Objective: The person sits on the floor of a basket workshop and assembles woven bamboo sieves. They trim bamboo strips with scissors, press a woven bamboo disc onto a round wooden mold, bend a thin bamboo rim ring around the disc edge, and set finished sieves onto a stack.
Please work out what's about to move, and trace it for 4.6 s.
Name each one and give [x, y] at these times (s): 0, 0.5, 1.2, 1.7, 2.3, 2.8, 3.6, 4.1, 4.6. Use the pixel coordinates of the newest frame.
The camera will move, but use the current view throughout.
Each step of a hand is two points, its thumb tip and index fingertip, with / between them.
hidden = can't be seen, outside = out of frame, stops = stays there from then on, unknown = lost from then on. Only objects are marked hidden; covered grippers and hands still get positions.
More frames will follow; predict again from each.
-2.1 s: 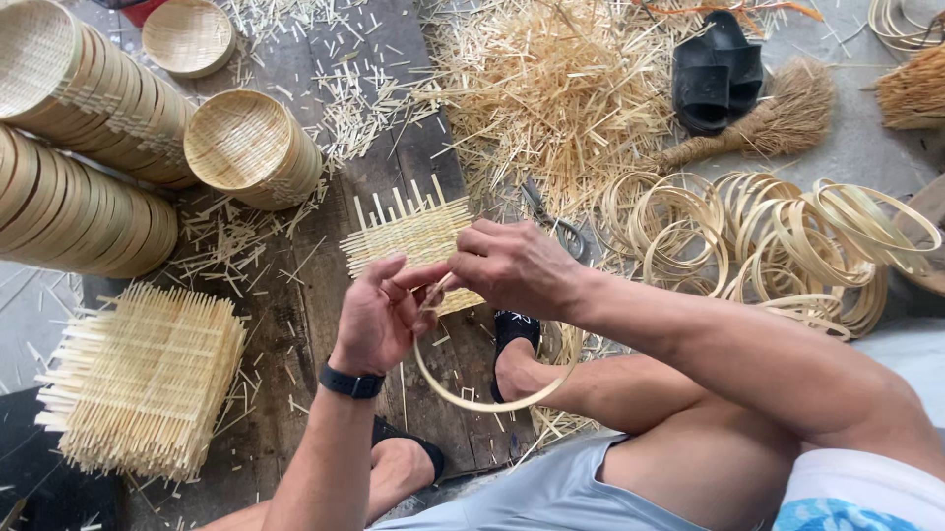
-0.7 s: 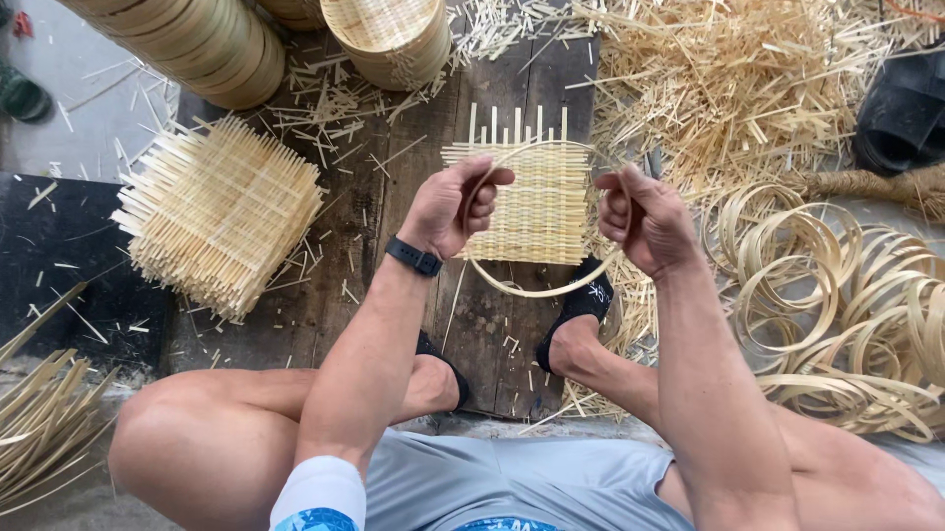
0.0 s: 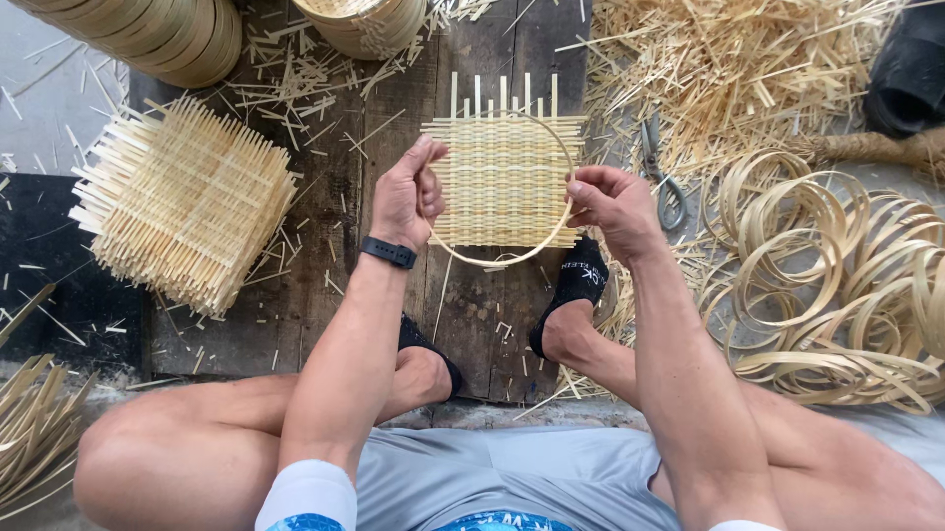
thin bamboo rim ring: [499, 189] [503, 190] [504, 192] [505, 192] [511, 197] [514, 196] [501, 203] [525, 194] [497, 214]
woven bamboo mat: [503, 180] [503, 180] [503, 180] [503, 180] [514, 180] [519, 178] [505, 188] [534, 191] [509, 201]
round wooden mold: hidden hidden hidden hidden hidden hidden hidden [519, 183] [497, 210]
metal scissors: [659, 180] [659, 180] [659, 180] [659, 180] [659, 180] [659, 180] [659, 180] [659, 180] [637, 187]
left hand: [424, 145]/[437, 159] [452, 187]/[447, 173] [451, 185]/[445, 177] [452, 186]/[444, 176] [505, 140]/[505, 137] [506, 145]/[508, 138] [502, 137]/[502, 138] [522, 223]/[520, 220] [533, 227]/[486, 170]
right hand: [571, 184]/[567, 182] [557, 185]/[560, 176] [557, 186]/[562, 179] [552, 188]/[560, 180] [476, 255]/[483, 194] [478, 255]/[483, 195] [526, 134]/[521, 158] [703, 222]/[711, 235] [623, 225]/[638, 212]

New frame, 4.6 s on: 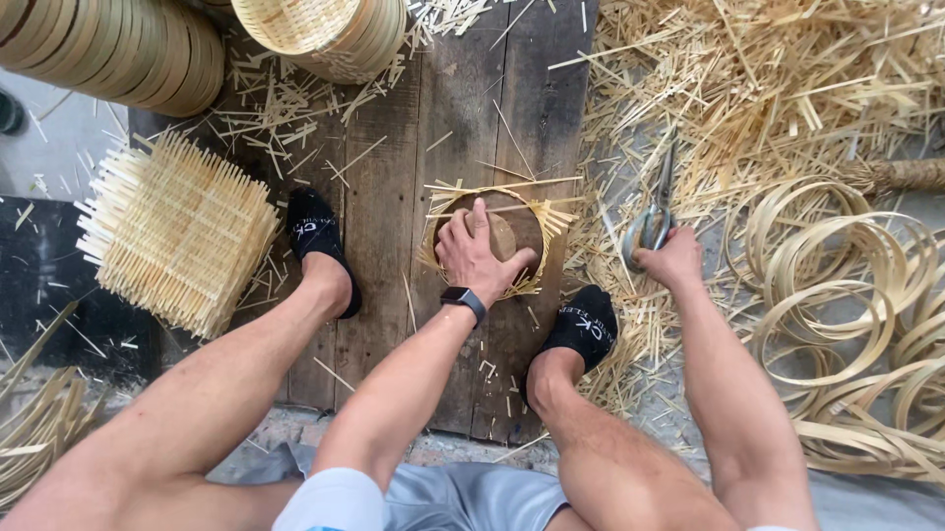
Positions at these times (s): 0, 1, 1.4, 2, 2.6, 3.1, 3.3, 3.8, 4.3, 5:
thin bamboo rim ring: [489, 243] [501, 243] [507, 249] [500, 249] [506, 247] [505, 245] [503, 244] [507, 245] stops
round wooden mold: [489, 239] [503, 240] [507, 247] [502, 247] [508, 250] stops
metal scissors: [657, 209] [599, 256] [601, 242] [590, 239] [580, 229] stops
left hand: [530, 258]/[477, 196] [519, 276]/[516, 210] [511, 291]/[536, 228] [522, 281]/[524, 216] [514, 290]/[528, 221] [531, 282]/[512, 212] [519, 291]/[521, 215] [527, 289]/[539, 235] [524, 290]/[529, 219] [492, 296]/[541, 256]
right hand: [639, 251]/[659, 236] [587, 282]/[628, 272] [615, 255]/[635, 250] [620, 242]/[632, 246] [613, 250]/[633, 235] [614, 247]/[633, 235] [613, 240]/[634, 234] [603, 245]/[630, 229] [622, 238]/[634, 236] [598, 253]/[633, 238]

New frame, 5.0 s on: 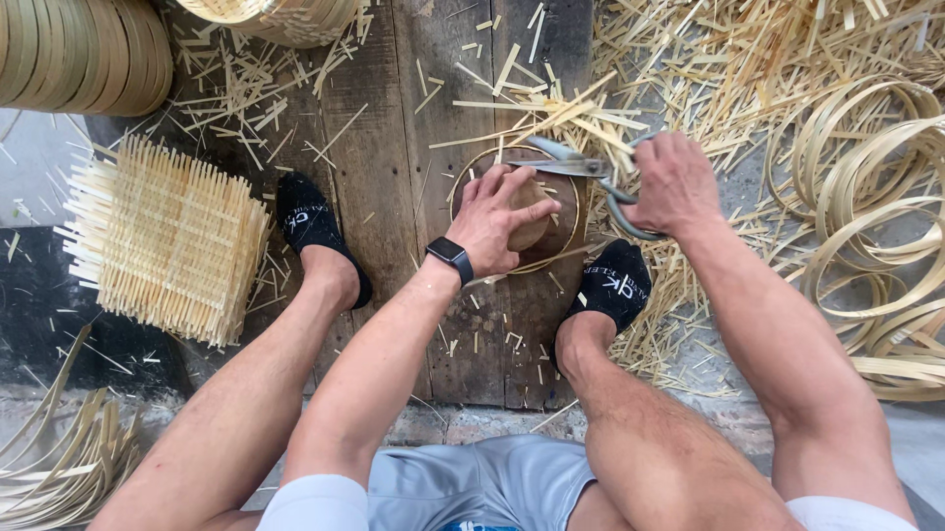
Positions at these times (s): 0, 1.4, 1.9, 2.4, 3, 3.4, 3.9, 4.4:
thin bamboo rim ring: [515, 207] [528, 217] [527, 209] [519, 196] [545, 195] [481, 164] [499, 151] outside
woven bamboo mat: hidden hidden hidden hidden [544, 191] [481, 164] [499, 151] outside
round wooden mold: [515, 209] [526, 222] [526, 207] [520, 197] [560, 206] [626, 202] [628, 208] [630, 216]
metal scissors: [598, 171] [709, 128] stops
left hand: [507, 257]/[556, 206] [472, 203]/[463, 201] [472, 215]/[480, 214] [485, 232]/[488, 221] [533, 191]/[526, 170] [420, 187]/[432, 173] [455, 218]/[492, 198] outside
right hand: [619, 192]/[658, 170] [585, 224]/[584, 219] [588, 213]/[583, 215] [573, 221]/[577, 218] [537, 234]/[581, 171] [673, 222]/[637, 195] [660, 233]/[646, 196] [657, 239]/[641, 205]

